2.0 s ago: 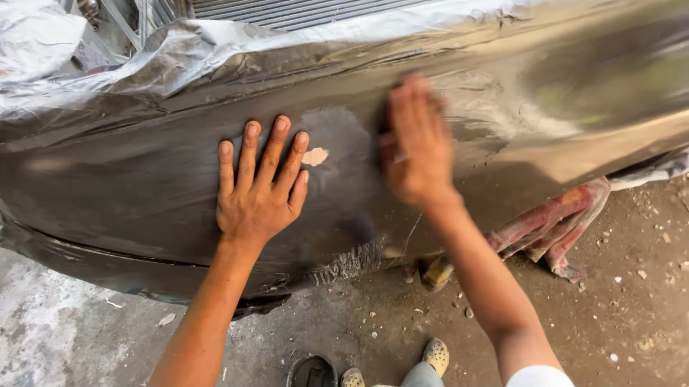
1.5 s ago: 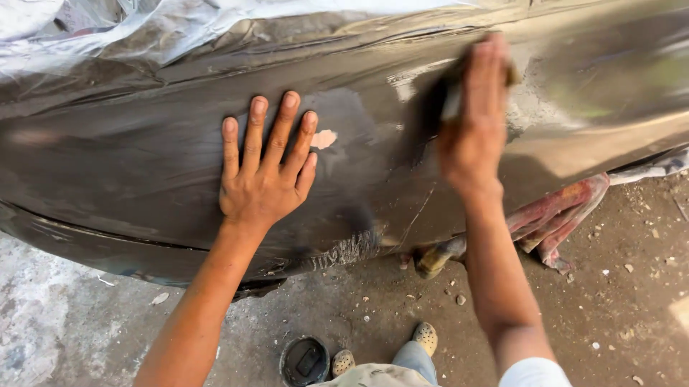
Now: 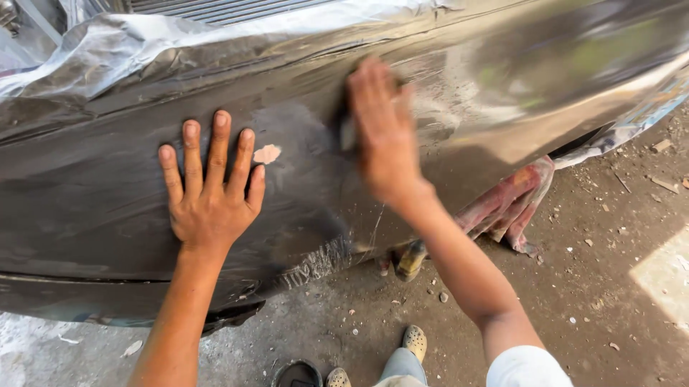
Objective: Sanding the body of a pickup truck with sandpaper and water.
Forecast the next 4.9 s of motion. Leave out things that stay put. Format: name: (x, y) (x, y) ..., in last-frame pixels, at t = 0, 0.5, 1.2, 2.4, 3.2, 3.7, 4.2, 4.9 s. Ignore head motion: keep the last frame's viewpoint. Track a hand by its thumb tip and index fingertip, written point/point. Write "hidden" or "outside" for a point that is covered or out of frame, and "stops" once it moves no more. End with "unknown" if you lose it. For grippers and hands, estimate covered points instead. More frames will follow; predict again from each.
sandpaper-wrapped yellow sanding block: (371, 110) (388, 115) (514, 90) (519, 129) (302, 206) (434, 158) (354, 296) outside
left hand: (258, 168)/(247, 128) (252, 170)/(239, 130) (249, 173)/(237, 134) (251, 169)/(239, 132) (256, 168)/(240, 130) outside outside outside
right hand: (405, 123)/(382, 61) (417, 130)/(387, 85) (475, 95)/(503, 60) (533, 139)/(530, 131) (321, 219)/(310, 176) (448, 165)/(444, 152) unknown

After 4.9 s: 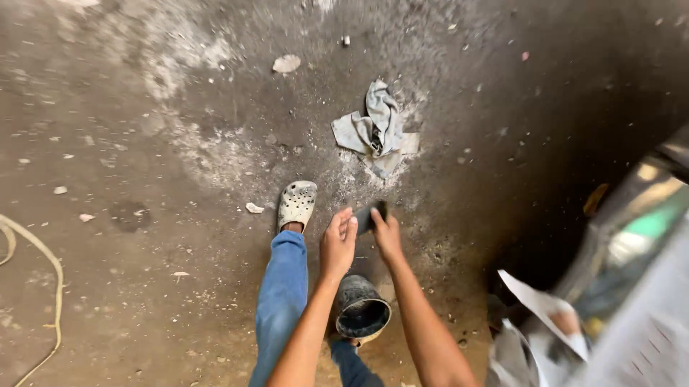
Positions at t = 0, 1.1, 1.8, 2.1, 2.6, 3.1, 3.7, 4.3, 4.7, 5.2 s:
sandpaper-wrapped yellow sanding block: (369, 217) (453, 227) (383, 283) (366, 272) (394, 277) (418, 312) (407, 288) (424, 274) (433, 275) (461, 290)
light grey rag: (372, 129) (408, 180) (412, 257) (397, 262) (423, 271) (422, 326) (397, 289) (405, 300) (414, 292) (453, 300)
left hand: (356, 219)/(353, 210) (395, 179)/(393, 187) (399, 252)/(400, 243) (385, 267)/(384, 261) (407, 276)/(402, 270) (436, 309)/(426, 308) (400, 263)/(391, 265) (416, 288)/(412, 287) (425, 288)/(414, 277) (475, 263)/(467, 269)
right hand: (375, 208)/(372, 212) (449, 230)/(446, 210) (380, 281)/(371, 278) (366, 264)/(358, 266) (390, 279)/(384, 276) (422, 308)/(419, 293) (415, 282)/(402, 275) (428, 275)/(420, 268) (441, 277)/(429, 266) (468, 293)/(464, 280)

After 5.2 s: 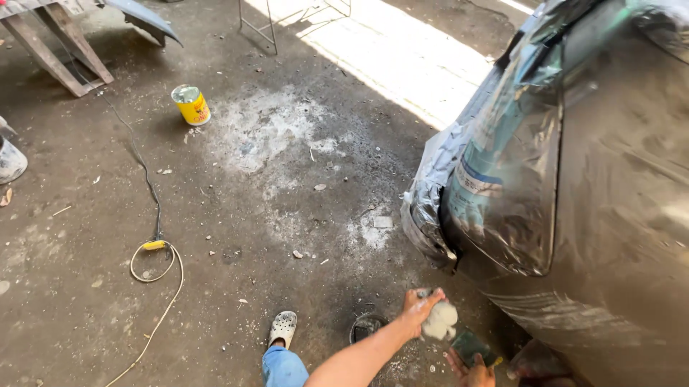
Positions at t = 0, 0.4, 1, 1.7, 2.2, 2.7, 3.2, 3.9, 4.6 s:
sandpaper-wrapped yellow sanding block: (474, 352) (478, 337) hidden hidden outside outside outside outside outside
light grey rag: (438, 317) (466, 326) (491, 311) (464, 297) (469, 335) outside outside outside outside
left hand: (444, 290)/(443, 299) (495, 305)/(468, 299) (493, 315)/(493, 303) (482, 301)/(469, 294) (462, 303)/(469, 314) (596, 370)/outside outside outside outside
right hand: (478, 350)/(473, 344) (493, 326)/(459, 310) (458, 315)/(462, 318) (441, 311)/(442, 314) outside/(497, 383) outside outside outside outside

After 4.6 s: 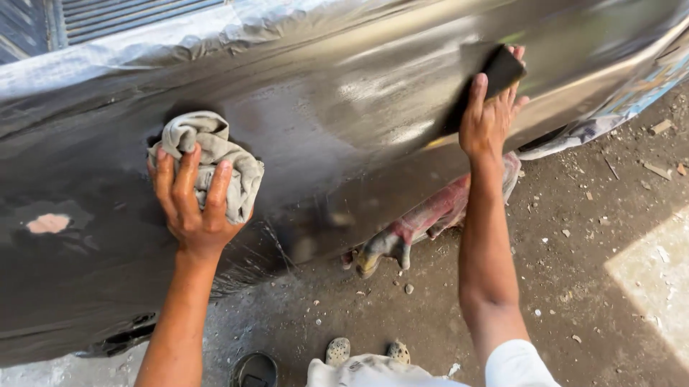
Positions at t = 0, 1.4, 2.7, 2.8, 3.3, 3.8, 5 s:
sandpaper-wrapped yellow sanding block: (500, 73) (452, 174) (508, 105) (489, 116) (447, 94) (372, 136) (454, 158)
right hand: (456, 83)/(480, 55) (437, 192)/(443, 170) (485, 99)/(512, 70) (470, 108)/(498, 84) (437, 105)/(472, 73) (392, 159)/(399, 106) (456, 159)/(454, 133)

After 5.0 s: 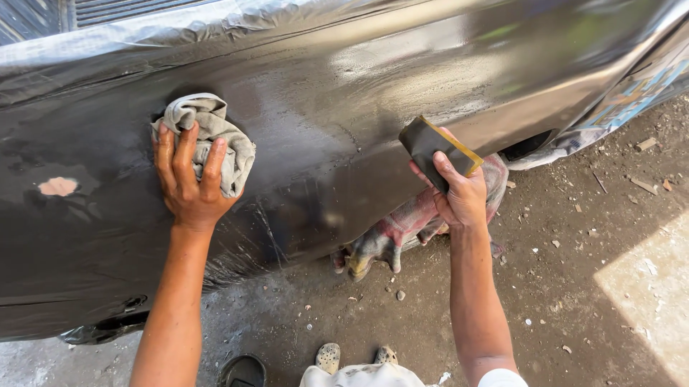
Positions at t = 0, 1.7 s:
sandpaper-wrapped yellow sanding block: (439, 153) (368, 121)
light grey rag: (207, 142) (200, 36)
left hand: (242, 157)/(221, 140) (231, 56)/(180, 35)
right hand: (441, 153)/(440, 130) (370, 147)/(359, 103)

